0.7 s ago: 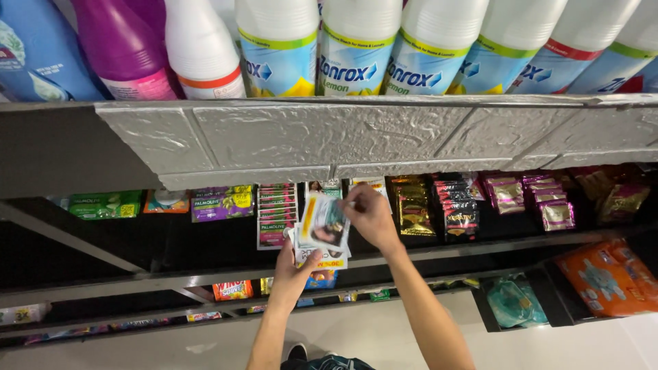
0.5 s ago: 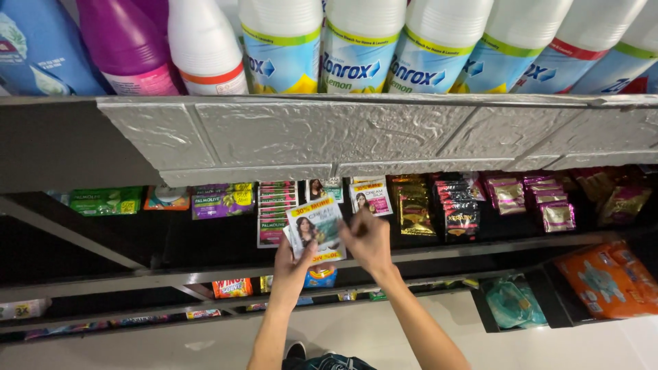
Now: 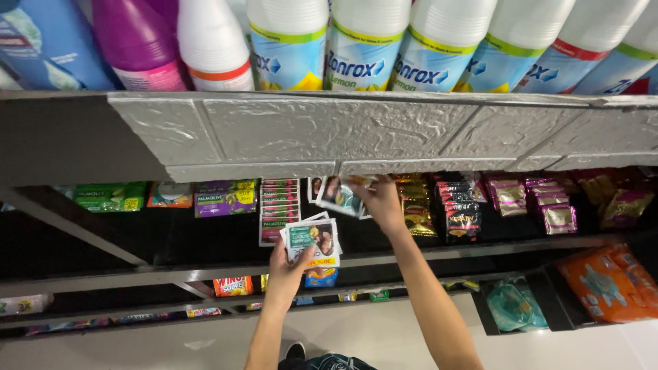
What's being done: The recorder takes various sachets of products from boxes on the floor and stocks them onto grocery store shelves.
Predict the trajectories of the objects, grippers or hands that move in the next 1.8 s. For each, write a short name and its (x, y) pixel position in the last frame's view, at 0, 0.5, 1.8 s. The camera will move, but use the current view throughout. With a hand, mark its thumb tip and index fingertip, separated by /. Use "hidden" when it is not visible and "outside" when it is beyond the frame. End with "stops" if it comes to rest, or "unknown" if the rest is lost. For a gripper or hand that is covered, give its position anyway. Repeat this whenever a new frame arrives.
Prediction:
green and white Cream Silk sachet: (343, 196) (329, 189) (325, 194)
right hand: (351, 188)/(355, 177) (334, 185)/(343, 181) (316, 248)/(295, 223)

